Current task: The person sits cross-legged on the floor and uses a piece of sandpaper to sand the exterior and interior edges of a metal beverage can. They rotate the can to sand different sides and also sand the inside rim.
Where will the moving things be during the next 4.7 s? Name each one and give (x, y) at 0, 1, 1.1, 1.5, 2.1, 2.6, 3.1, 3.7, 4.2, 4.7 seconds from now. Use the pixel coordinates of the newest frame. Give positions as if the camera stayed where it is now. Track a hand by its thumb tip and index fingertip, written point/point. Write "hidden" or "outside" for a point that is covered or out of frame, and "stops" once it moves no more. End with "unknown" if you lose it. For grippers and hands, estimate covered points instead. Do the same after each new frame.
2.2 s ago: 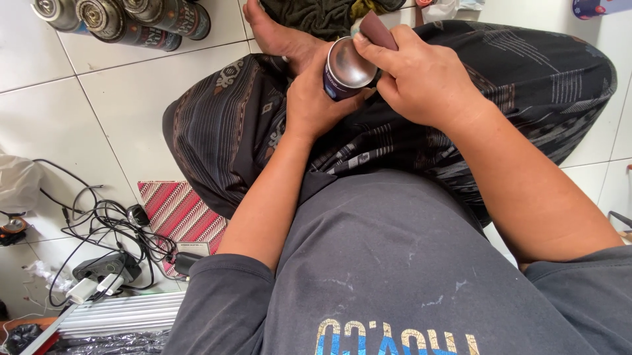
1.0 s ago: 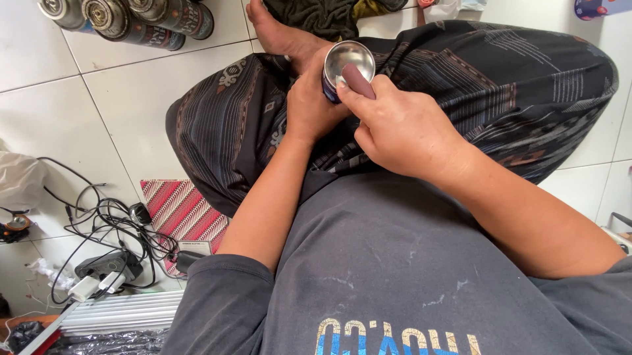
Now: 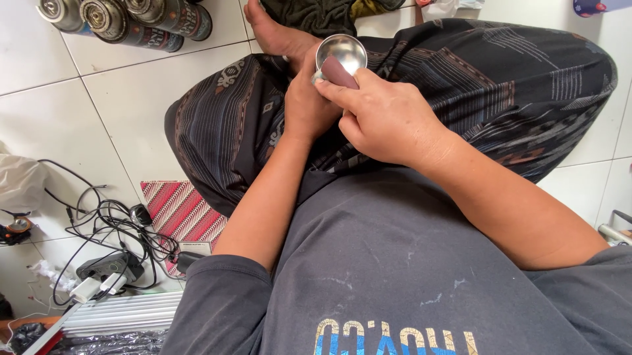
dark blue metal can: (341, 59) (314, 61) (315, 60) (317, 60) (295, 64) (286, 66) (284, 59) (306, 46) (318, 40) (322, 38)
folded reddish-brown sandpaper: (338, 73) (402, 28) (400, 34) (402, 34) (370, 21) (409, 10) (378, 16) (378, 16) (380, 12) (374, 26)
left hand: (343, 81)/(329, 45) (348, 73)/(306, 40) (347, 73)/(307, 41) (349, 73)/(309, 42) (284, 46)/(270, 33) (246, 44)/(296, 44) (248, 39)/(292, 38) (286, 23)/(320, 33) (303, 23)/(324, 30) (311, 24)/(331, 29)
right hand: (347, 112)/(319, 84) (410, 54)/(391, 24) (405, 59)/(388, 30) (402, 58)/(389, 26) (366, 53)/(355, 16) (404, 41)/(396, 6) (376, 56)/(368, 39) (337, 103)/(348, 96) (379, 20)/(387, 13) outside/(398, 21)

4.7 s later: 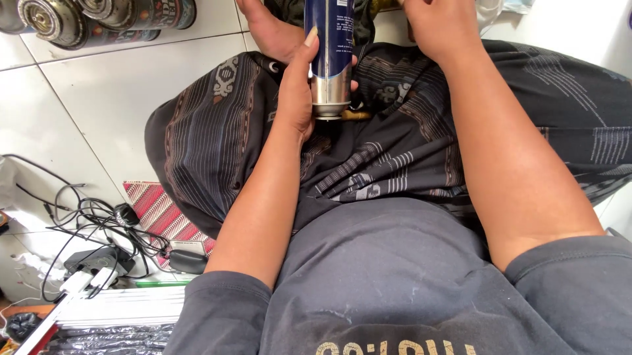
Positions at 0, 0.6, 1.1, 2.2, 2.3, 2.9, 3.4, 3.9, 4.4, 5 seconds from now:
dark blue metal can: (330, 51) (336, 53) (337, 56) (335, 54) (336, 51) (335, 51) (335, 60) (336, 63) (334, 67) (340, 62)
folded reddish-brown sandpaper: (394, 41) (382, 89) (388, 97) (390, 89) (393, 90) (388, 95) (380, 105) (382, 98) (364, 85) (335, 85)
right hand: outside/(420, 25) (379, 70)/(392, 56) (403, 70)/(405, 61) (392, 66)/(408, 66) (394, 67)/(401, 67) (377, 70)/(364, 64) (370, 88)/(364, 65) (369, 81)/(364, 81) (366, 82)/(365, 80) (348, 87)/(356, 84)

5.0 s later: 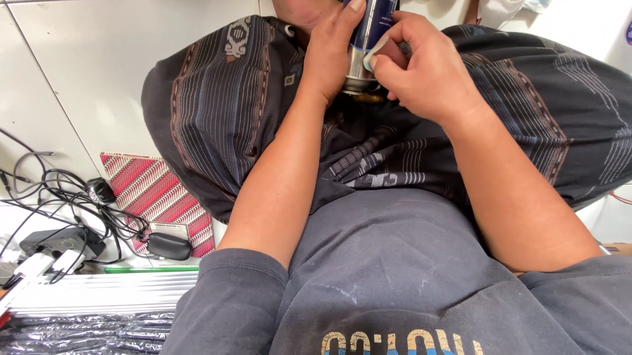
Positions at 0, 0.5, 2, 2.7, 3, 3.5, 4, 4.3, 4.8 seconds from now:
dark blue metal can: (369, 35) (369, 32) (366, 37) (394, 41) (411, 73) (393, 71) (398, 69) stops
folded reddish-brown sandpaper: (378, 51) (379, 49) (383, 35) (436, 74) (438, 87) (427, 89) (425, 75) (411, 83) (398, 90)
left hand: (357, 4)/(373, 13) (360, 4)/outside (364, 10)/(377, 3) (386, 57)/(367, 32) (393, 90)/(383, 58) (375, 91)/(357, 67) (378, 84)/(362, 66) (382, 87)/(364, 66) (385, 87)/(365, 67)
right hand: (379, 60)/(388, 58) (383, 60)/(395, 56) (388, 47)/(400, 45) (438, 70)/(441, 42) (433, 94)/(437, 88) (421, 108)/(421, 102) (422, 95)/(416, 85) (411, 102)/(401, 92) (398, 105)/(383, 95)

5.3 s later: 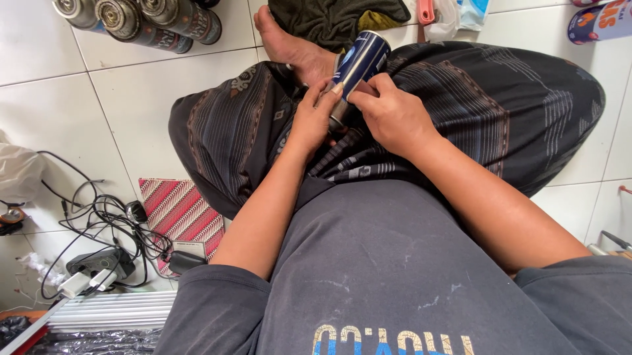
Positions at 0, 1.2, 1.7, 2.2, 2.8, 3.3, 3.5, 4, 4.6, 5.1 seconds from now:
folded reddish-brown sandpaper: (362, 90) (365, 79) (362, 76) (362, 80) (364, 79) (374, 61) (367, 72) (354, 93) (343, 97) (351, 99)
right hand: (363, 100)/(351, 95) (364, 94)/(350, 86) (363, 92)/(349, 84) (365, 95)/(350, 87) (365, 92)/(352, 86) (374, 81)/(362, 71) (370, 88)/(358, 79) (355, 106)/(345, 101) (346, 107)/(338, 104) (352, 111)/(342, 107)

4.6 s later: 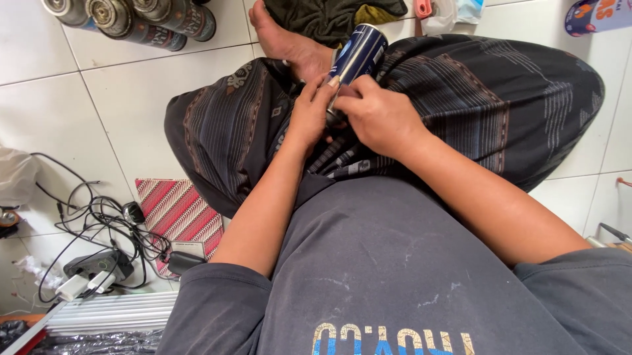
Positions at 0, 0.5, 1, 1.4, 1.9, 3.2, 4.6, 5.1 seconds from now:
folded reddish-brown sandpaper: (345, 94) (353, 96) (349, 97) (344, 100) (348, 98) (362, 77) stops
right hand: (348, 104)/(339, 101) (354, 108)/(344, 104) (351, 111)/(340, 107) (347, 113)/(338, 109) (348, 111)/(340, 106) (363, 93)/(351, 87) stops

